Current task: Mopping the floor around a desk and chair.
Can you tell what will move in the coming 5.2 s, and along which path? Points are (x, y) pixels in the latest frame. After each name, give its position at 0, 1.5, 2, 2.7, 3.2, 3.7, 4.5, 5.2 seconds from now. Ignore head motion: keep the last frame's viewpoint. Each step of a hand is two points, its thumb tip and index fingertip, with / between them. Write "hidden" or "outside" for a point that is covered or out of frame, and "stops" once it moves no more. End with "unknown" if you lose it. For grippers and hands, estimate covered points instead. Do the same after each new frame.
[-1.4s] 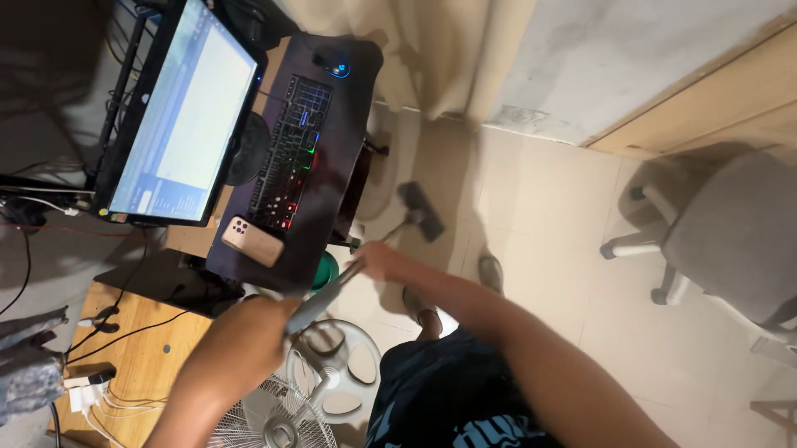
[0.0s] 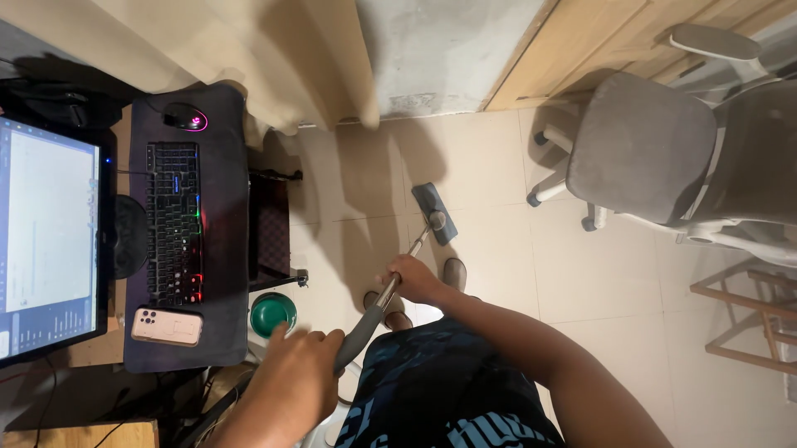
flat mop with grey handle: (412, 250) (479, 213) (401, 210) (470, 171) (449, 220) (400, 255) (381, 238) (448, 197)
left hand: (330, 369)/(333, 357) (421, 318)/(429, 301) (349, 333)/(345, 314) (440, 229)/(436, 236) (406, 291)/(382, 274) (355, 397)/(343, 400) (350, 347)/(336, 351) (432, 283)/(422, 279)
right hand: (381, 281)/(397, 283) (457, 245)/(454, 243) (374, 252)/(374, 252) (448, 189)/(448, 180) (409, 243)/(406, 242) (377, 304)/(371, 306) (358, 281)/(353, 280) (432, 230)/(431, 229)

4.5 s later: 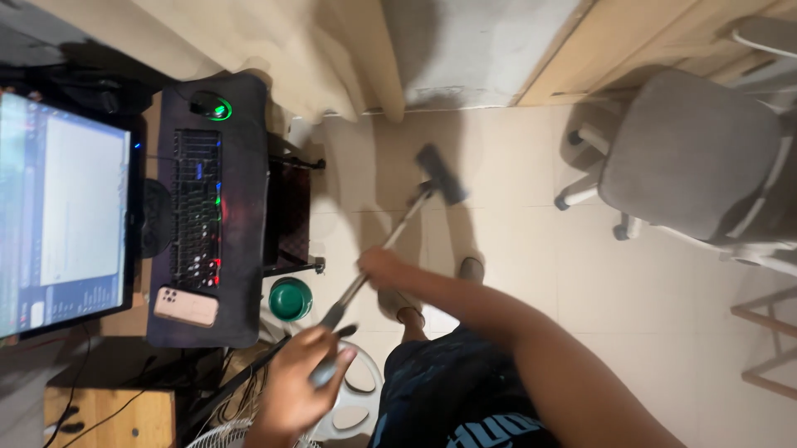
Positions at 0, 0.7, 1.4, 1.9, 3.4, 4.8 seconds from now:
flat mop with grey handle: (394, 236) (466, 199) (311, 246) (400, 250) (379, 373) (400, 394)
left hand: (351, 350)/(337, 352) (440, 290)/(430, 285) (340, 378)/(327, 373) (384, 391)/(369, 385) outside outside
right hand: (370, 276)/(366, 275) (449, 230)/(448, 228) (321, 273)/(316, 272) (388, 283)/(391, 281) (365, 396)/(370, 390) (383, 403)/(386, 398)

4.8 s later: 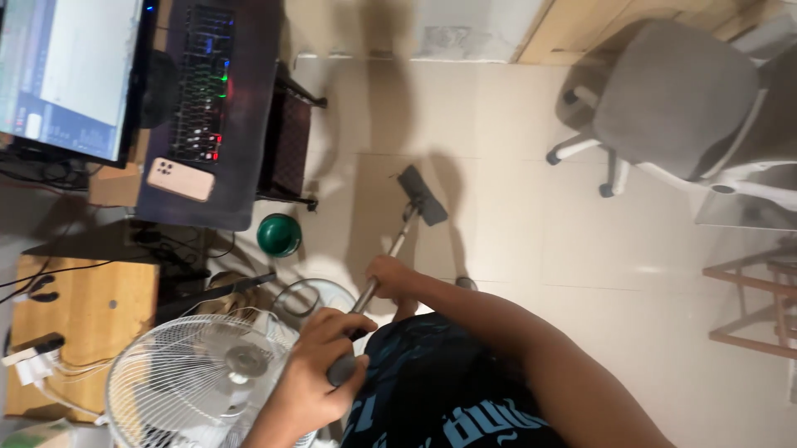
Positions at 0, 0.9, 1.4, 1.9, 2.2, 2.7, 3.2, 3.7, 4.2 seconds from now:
flat mop with grey handle: (396, 245) (499, 287) (465, 306) (476, 276) (423, 287) (436, 282) (407, 292) (415, 335) (434, 322)
left hand: (364, 362)/(347, 365) (569, 435)/(562, 425) outside (492, 339)/(466, 289) (401, 365)/(408, 362) (421, 374)/(412, 371) (393, 370)/(379, 369) outside/(363, 447) outside/(396, 428)
right hand: (373, 290)/(376, 284) (487, 266)/(488, 270) (447, 291)/(457, 293) (454, 241)/(456, 240) (416, 279)/(413, 272) (418, 269)/(426, 273) (404, 268)/(405, 269) (397, 327)/(406, 327) (421, 339)/(421, 335)

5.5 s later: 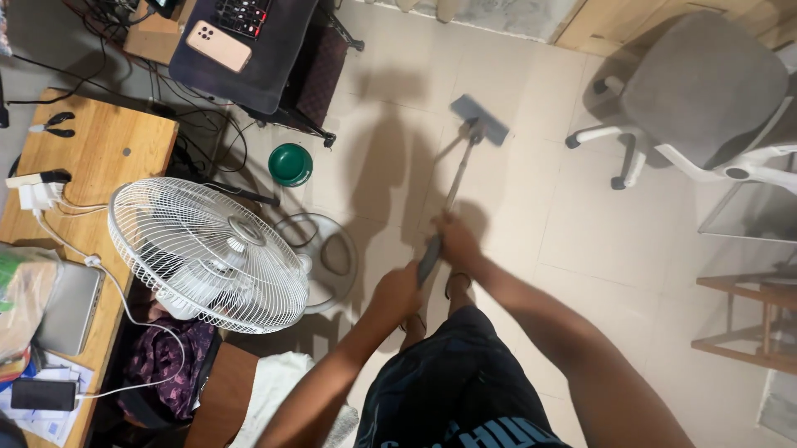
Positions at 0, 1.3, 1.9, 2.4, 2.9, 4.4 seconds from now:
flat mop with grey handle: (450, 207) (500, 160) (553, 159) (403, 223) (399, 247) (359, 244)
left hand: (417, 286)/(414, 276) (475, 236)/(471, 228) (492, 215)/(501, 207) (342, 328)/(360, 297) (340, 367)/(354, 344) (388, 357)/(372, 343)
right hand: (428, 240)/(432, 222) (483, 198)/(482, 185) (524, 188)/(524, 175) (381, 252)/(376, 248) (380, 283)/(382, 278) (374, 278)/(367, 275)

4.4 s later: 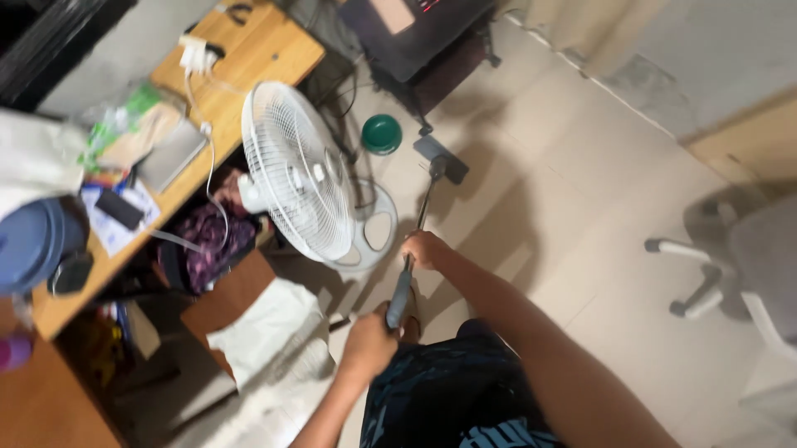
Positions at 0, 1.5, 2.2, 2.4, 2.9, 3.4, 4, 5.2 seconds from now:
flat mop with grey handle: (420, 224) (418, 186) (424, 150) (434, 151) (436, 144) (432, 182) (435, 163) (434, 165)
left hand: (401, 329)/(394, 311) (441, 279)/(431, 262) (481, 224)/(464, 217) (508, 213)/(487, 211) (510, 198)/(500, 204) (478, 235)/(486, 239) (495, 209)/(499, 209) (524, 201)/(518, 197)
right hand: (411, 262)/(406, 256) (418, 221)/(420, 219) (436, 182)/(430, 185) (445, 195)/(438, 190) (441, 186)/(439, 185) (440, 233)/(435, 227) (441, 207)/(437, 205) (444, 214)/(442, 209)

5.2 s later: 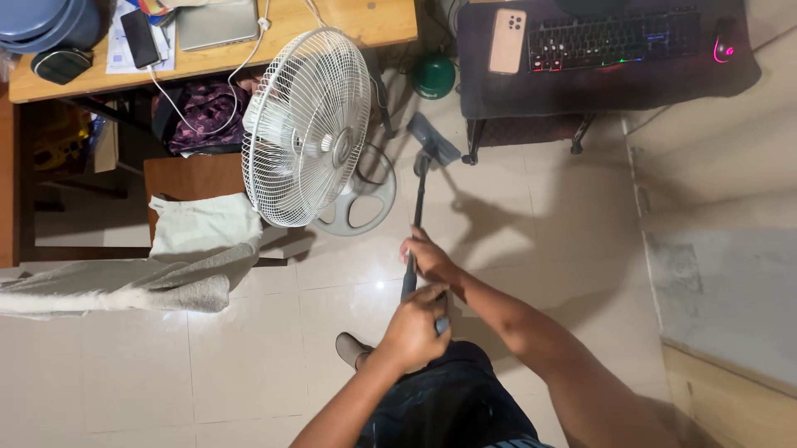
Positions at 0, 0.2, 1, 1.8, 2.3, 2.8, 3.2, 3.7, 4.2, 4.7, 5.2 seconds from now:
flat mop with grey handle: (417, 220) (415, 207) (350, 338) (458, 336) (495, 331) (387, 415) (352, 422) (353, 390) (371, 395) (458, 297) (371, 347)
left hand: (446, 324)/(446, 316) (440, 294)/(439, 290) outside outside outside outside outside outside outside (466, 416)/(443, 410) outside
right hand: (402, 260)/(404, 254) (400, 239)/(403, 235) (328, 361)/(335, 362) (422, 359)/(435, 365) (449, 298)/(459, 314) (350, 383)/(365, 400) (319, 412)/(329, 422) (315, 408)/(323, 412) (345, 390)/(354, 393) (435, 316)/(444, 316) (340, 380)/(340, 385)

